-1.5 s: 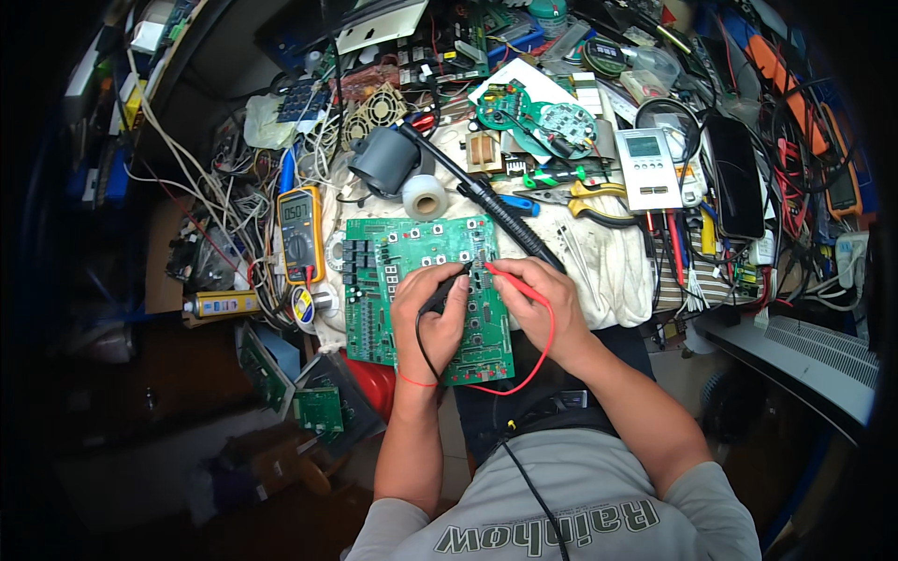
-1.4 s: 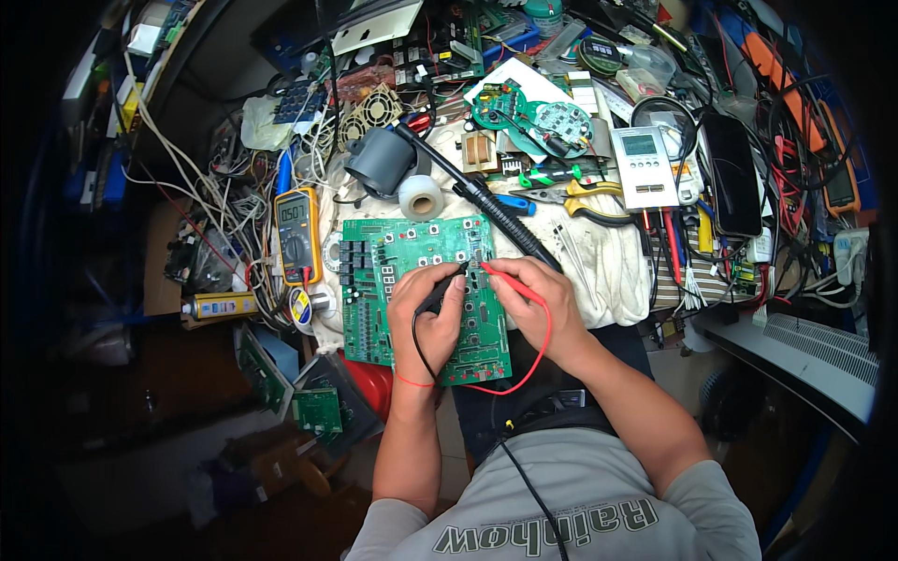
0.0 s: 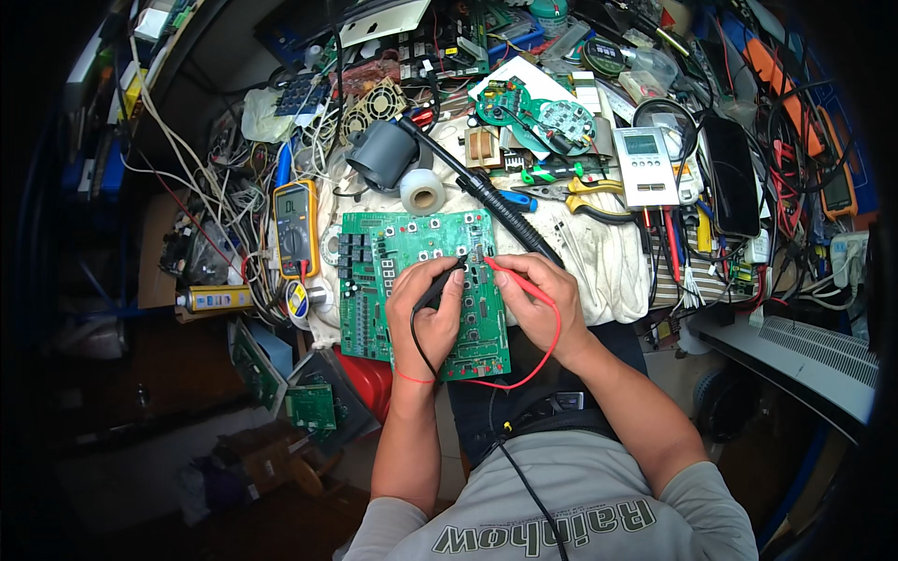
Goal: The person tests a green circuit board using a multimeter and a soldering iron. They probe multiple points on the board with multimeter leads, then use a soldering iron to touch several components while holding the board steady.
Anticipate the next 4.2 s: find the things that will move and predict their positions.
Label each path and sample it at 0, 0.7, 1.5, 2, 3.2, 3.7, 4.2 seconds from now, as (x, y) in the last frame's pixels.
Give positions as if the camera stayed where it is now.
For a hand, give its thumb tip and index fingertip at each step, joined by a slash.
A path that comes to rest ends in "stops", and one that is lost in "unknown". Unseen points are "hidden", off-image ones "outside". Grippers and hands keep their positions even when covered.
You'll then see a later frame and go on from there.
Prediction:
red multimeter probe: (516, 279) (518, 276) (539, 448) (639, 367) hidden hidden hidden
green circuit board with buttons and digit displays: (442, 293) (442, 293) (442, 293) (442, 293) (512, 281) (509, 283) (459, 282)
roll of clear tape: (422, 192) (422, 192) (422, 192) (422, 192) hidden (451, 221) hidden
left hand: (457, 274)/(450, 261) (455, 279)/(448, 266) (510, 391)/(503, 374) (365, 347)/(364, 336) (429, 195)/(421, 171) (444, 217)/(431, 201) (379, 272)/(368, 255)
right hand: (500, 279)/(499, 259) (501, 278)/(501, 259) (504, 424)/(494, 416) (627, 361)/(626, 342) (506, 396)/(479, 354) (508, 393)/(478, 357) (461, 396)/(408, 361)

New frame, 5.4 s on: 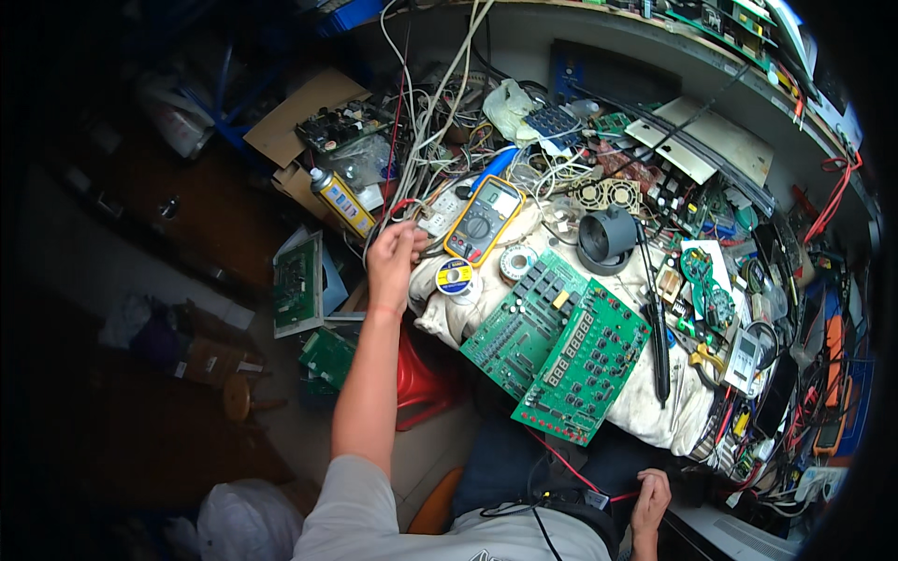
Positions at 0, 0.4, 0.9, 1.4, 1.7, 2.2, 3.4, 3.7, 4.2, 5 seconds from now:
black multimeter probe: hidden hidden hidden hidden hidden hidden hidden (554, 522) outside (596, 511)
red multimeter probe: (638, 492) (631, 495) (623, 499) (620, 499) (620, 499) (621, 501) (626, 501) (560, 529) outside (610, 518)
left hand: (411, 231)/(418, 224) (451, 187)/(462, 179) (447, 189)/(451, 181) (444, 189)/(448, 181) (444, 190)/(449, 181) (445, 190)/(451, 180) (391, 305)/(396, 288) (442, 264)/(438, 257) (463, 216)/(448, 218) (588, 480)/(629, 461)
right hand: (649, 477)/(640, 479) (628, 489)/(635, 476) (621, 488)/(632, 476) (620, 486)/(631, 475) (620, 486)/(631, 475) (620, 487)/(631, 475) (620, 498)/(623, 487) (564, 522)/(571, 513) (542, 560)/(571, 541) (589, 511)/(597, 503)

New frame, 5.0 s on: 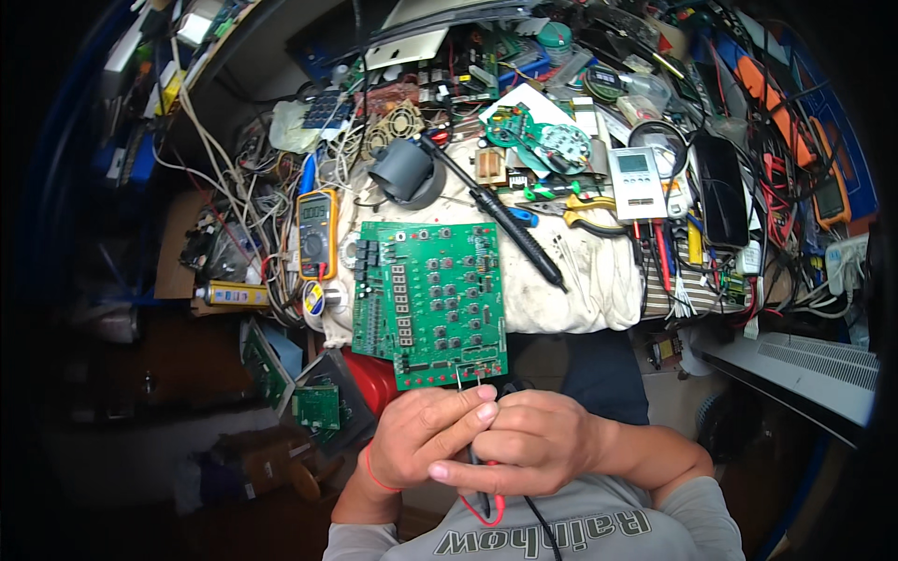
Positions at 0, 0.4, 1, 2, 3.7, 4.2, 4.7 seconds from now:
black multimeter probe: (477, 463) (369, 334) (428, 249) (459, 311) (451, 312) stops
red multimeter probe: (494, 467) (565, 330) (537, 257) (521, 285) hidden (519, 285) hidden
left hand: (474, 426)/(489, 397) (369, 338)/(380, 305) (455, 239)/(450, 235) (472, 300)/(471, 288) stops
right hand: (477, 462)/(439, 463) (562, 358)/(549, 303) (521, 257)/(529, 242) (507, 282)/(508, 271) unknown

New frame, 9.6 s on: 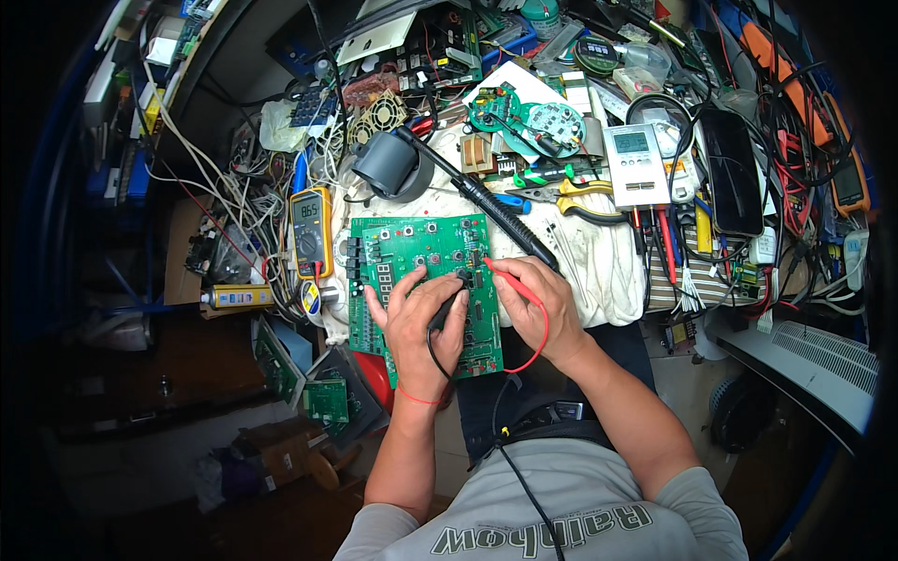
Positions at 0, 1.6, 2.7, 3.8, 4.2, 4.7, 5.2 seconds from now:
black multimeter probe: (443, 310) (443, 310) (431, 441) (484, 405) stops
red multimeter probe: (514, 280) (514, 280) (439, 434) (498, 397) stops
green circuit board with buttons and digit displays: (435, 297) (435, 297) (443, 298) (457, 290) stops
left hand: (463, 299)/(462, 285) (465, 299)/(463, 285) (440, 425)/(445, 427) (495, 403)/(498, 396) stops
right hand: (497, 283)/(499, 262) (497, 283)/(498, 262) (490, 226)/(488, 209) (480, 216)/(479, 201) stops

